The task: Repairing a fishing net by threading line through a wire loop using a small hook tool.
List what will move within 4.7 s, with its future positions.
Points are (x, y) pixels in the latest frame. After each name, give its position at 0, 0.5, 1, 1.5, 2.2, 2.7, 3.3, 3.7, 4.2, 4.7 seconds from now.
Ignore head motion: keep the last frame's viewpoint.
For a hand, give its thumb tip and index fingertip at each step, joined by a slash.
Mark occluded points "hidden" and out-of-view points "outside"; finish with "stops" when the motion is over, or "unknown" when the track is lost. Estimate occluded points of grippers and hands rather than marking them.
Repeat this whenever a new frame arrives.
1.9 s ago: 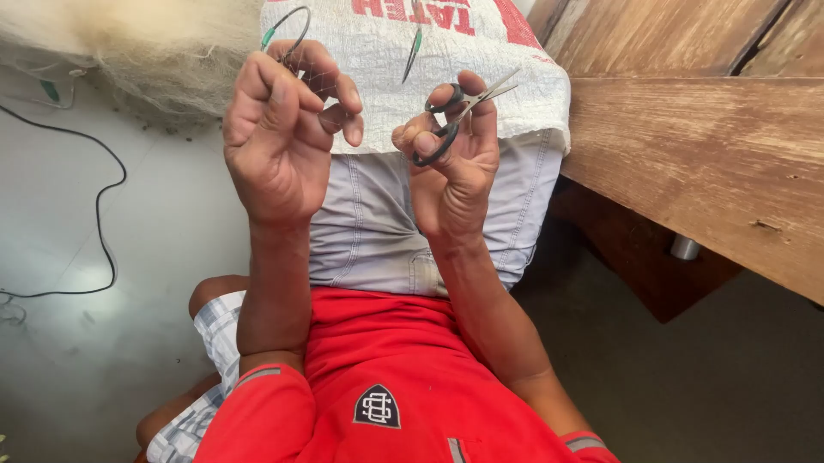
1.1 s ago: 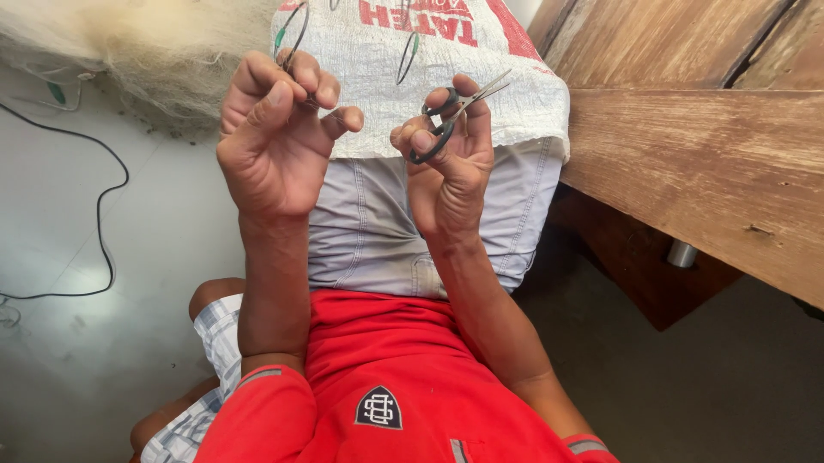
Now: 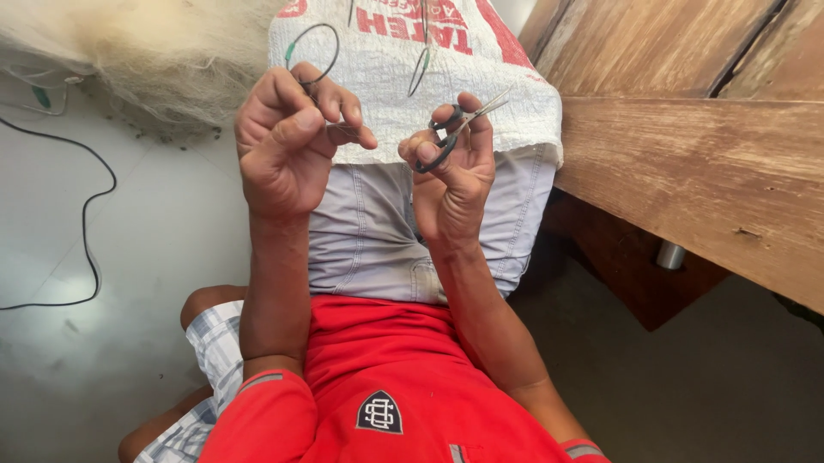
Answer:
small black-handled scissors: (456, 130) (461, 142) (469, 138) (487, 112) (489, 104) (496, 93) (488, 97) (484, 103) (487, 118) (483, 138)
wire loop with green joint and fine netting: (313, 53) (304, 58) (293, 49) (356, 32) (415, 26) (417, 39) (405, 11) (400, 20) (408, 23) (416, 25)
left hand: (313, 113)/(309, 123) (320, 125)/(301, 131) (312, 116)/(297, 120) (363, 78)/(354, 84) (401, 60)/(395, 57) (405, 82)/(414, 69) (386, 51)/(399, 49) (374, 47)/(383, 65) (431, 58)/(450, 84) (408, 50)/(424, 59)
right hand: (421, 148)/(462, 101) (426, 159)/(470, 108) (431, 155)/(477, 106) (452, 121)/(502, 89) (464, 106)/(513, 77) (467, 105)/(513, 66) (457, 106)/(506, 70) (455, 112)/(502, 72) (453, 126)/(511, 88) (453, 138)/(514, 107)

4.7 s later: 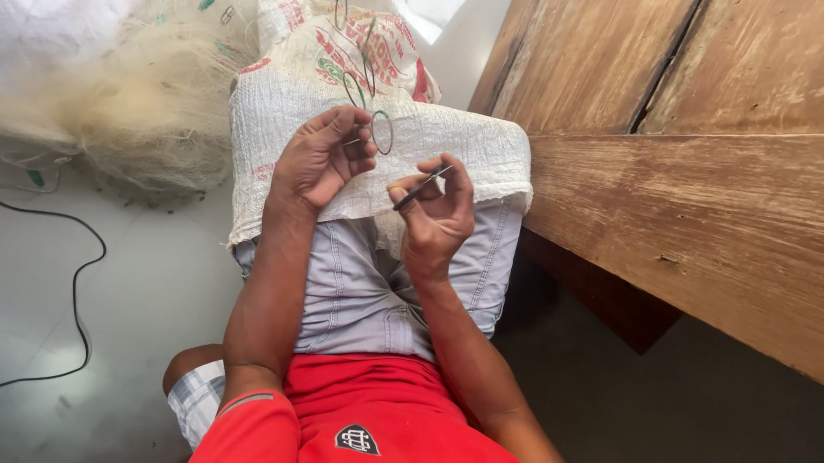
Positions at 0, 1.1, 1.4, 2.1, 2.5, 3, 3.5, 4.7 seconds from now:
small black-handled scissors: (422, 186) (410, 170) (410, 170) (407, 163) (406, 160) (400, 158) (400, 160) hidden
wire loop with green joint and fine netting: (354, 93) (305, 103) (301, 116) (305, 116) (305, 120) (300, 120) (301, 116) (302, 102)
left hand: (349, 114)/(366, 120) (302, 148)/(308, 144) (286, 153)/(288, 153) (291, 159)/(286, 153) (308, 159)/(289, 156) (302, 153)/(283, 152) (310, 146)/(285, 150) (287, 132)/(293, 126)
right hand: (395, 189)/(447, 157) (380, 183)/(423, 143) (383, 182)/(425, 142) (376, 177)/(419, 137) (377, 175)/(420, 135) (372, 172)/(416, 132) (376, 167)/(418, 130) (611, 272)/(608, 282)

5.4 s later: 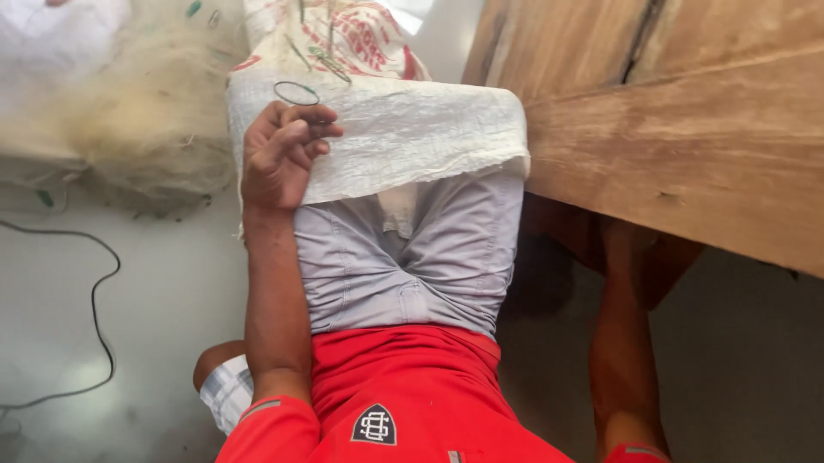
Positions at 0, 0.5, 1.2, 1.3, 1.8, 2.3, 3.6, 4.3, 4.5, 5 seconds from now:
wire loop with green joint and fine netting: (296, 93) (246, 95) (239, 99) (243, 103) (252, 105) (255, 100) (255, 104) (266, 110) (268, 110) (273, 110)
small black netting needle tool: hidden hidden (421, 206) (382, 175) (283, 131) (303, 134) (295, 121) (348, 68) (378, 44) (308, 132)
left hand: (302, 125)/(286, 133) (267, 130)/(247, 139) (273, 139)/(249, 145) (274, 143)/(250, 147) (274, 150)/(259, 145) (275, 150)/(259, 142) (278, 130)/(250, 142) (289, 137)/(261, 150) (290, 137)/(262, 149) (297, 139)/(269, 148)
right hand: (579, 195)/(578, 195) (626, 218)/(625, 212) (417, 218)/(406, 202) (378, 185)/(371, 173) (265, 124)/(287, 130) (299, 143)/(294, 130) (285, 170)/(291, 103) (349, 76)/(328, 67) (377, 64)/(359, 44) (296, 137)/(312, 133)

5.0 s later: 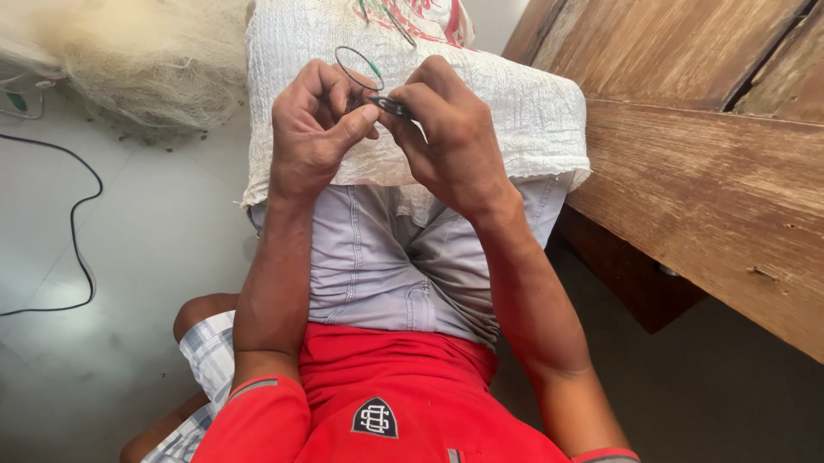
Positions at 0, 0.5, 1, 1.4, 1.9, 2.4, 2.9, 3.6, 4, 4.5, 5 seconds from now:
wire loop with green joint and fine netting: (359, 68) (354, 63) (353, 65) (356, 65) (351, 62) (349, 67) (342, 65) stops
small black netting needle tool: (395, 108) (415, 104) (407, 115) (405, 121) (407, 117) (405, 124) (418, 119) (401, 89) (384, 104) (341, 128) (374, 194)
left hand: (376, 110)/(342, 112) (364, 111)/(339, 106) (372, 110)/(334, 104) (378, 112)/(338, 103) (374, 115)/(331, 102) (374, 112)/(329, 102) (368, 107)/(326, 105) (363, 107)/(322, 98) (367, 115)/(324, 102) (370, 116)/(334, 103) (371, 120)/(330, 101)
right hand: (380, 109)/(399, 110) (375, 105)/(390, 115) (375, 105)/(384, 107) (377, 109)/(384, 107) (382, 110)/(392, 112) (381, 122)/(386, 116) (390, 114)/(398, 118) (415, 87)/(399, 79) (399, 99)/(378, 91) (359, 106)/(347, 108) (384, 184)/(404, 161)

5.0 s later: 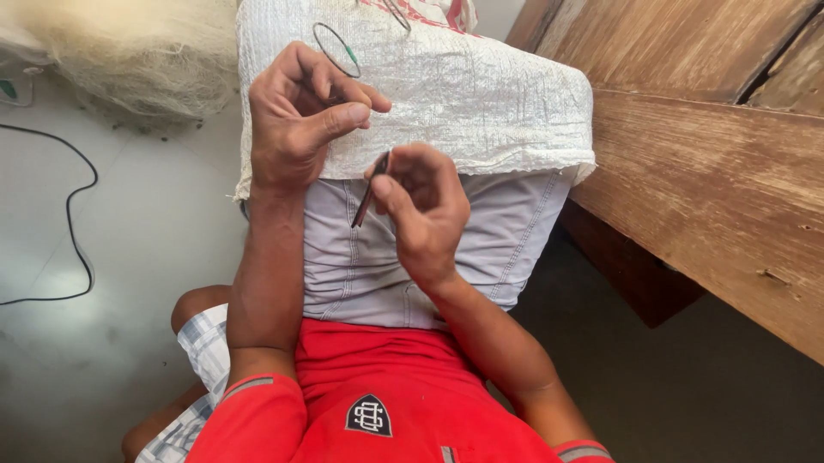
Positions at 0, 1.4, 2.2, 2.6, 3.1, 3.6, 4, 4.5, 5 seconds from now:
wire loop with green joint and fine netting: (336, 50) (335, 51) (341, 54) (338, 53) (336, 60) (326, 57) (295, 34) (304, 45) (300, 38)
small black netting needle tool: (369, 190) (385, 144) (428, 147) (431, 146) (433, 147) (461, 103) (397, 110) (419, 71) (439, 93)
left hand: (367, 113)/(323, 93) (371, 110)/(325, 99) (376, 114)/(332, 104) (375, 111)/(331, 101) (368, 120)/(324, 112) (357, 115)/(307, 108) (337, 97)/(294, 103) (332, 96)/(278, 95) (326, 97)/(274, 89)
right hand: (379, 181)/(400, 156) (406, 146)/(400, 128) (398, 130)/(400, 117) (407, 142)/(399, 151) (410, 148)/(401, 156) (449, 111)/(440, 80) (390, 118)/(387, 100) (384, 59)/(393, 75) (406, 88)/(410, 100)

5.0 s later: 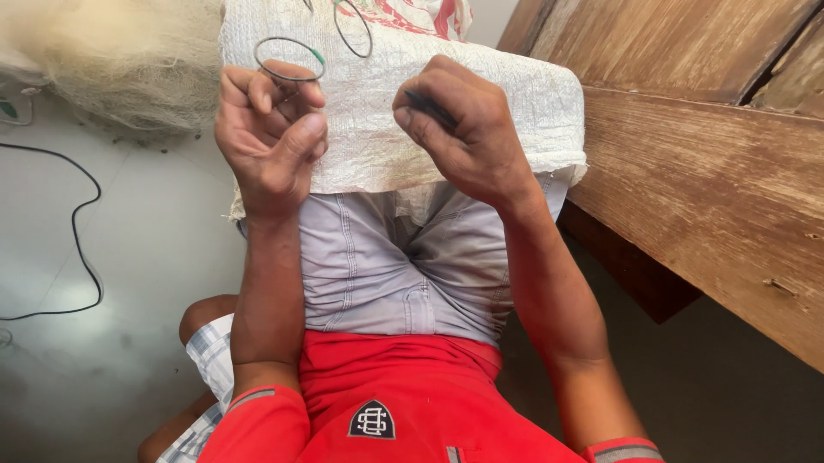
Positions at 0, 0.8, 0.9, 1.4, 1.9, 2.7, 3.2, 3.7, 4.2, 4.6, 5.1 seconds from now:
wire loop with green joint and fine netting: (288, 59) (300, 74) (303, 74) (305, 71) (322, 74) (319, 70) (318, 74) (319, 72) (316, 72) (314, 75) (317, 79)
small black netting needle tool: (431, 109) (362, 109) (357, 109) (354, 116) (342, 137) (400, 175) (401, 163) (408, 171) (409, 136) (396, 110) (415, 77)
left hand: (318, 116)/(265, 112) (331, 120)/(275, 115) (328, 121)/(276, 116) (347, 126)/(291, 115) (347, 129)/(302, 115) (353, 133)/(307, 121) (352, 133)/(301, 125) (353, 129)/(303, 125) (354, 129)/(299, 122) (357, 129)/(304, 125) (353, 134)/(304, 124)
right hand: (398, 105)/(403, 118) (376, 109)/(354, 87) (373, 110)/(357, 94) (367, 114)/(357, 96) (339, 164)/(326, 154) (384, 142)/(381, 116) (383, 130)/(366, 111) (399, 135)/(390, 92) (422, 112)/(405, 69) (382, 73)/(368, 65) (437, 57)/(420, 37)

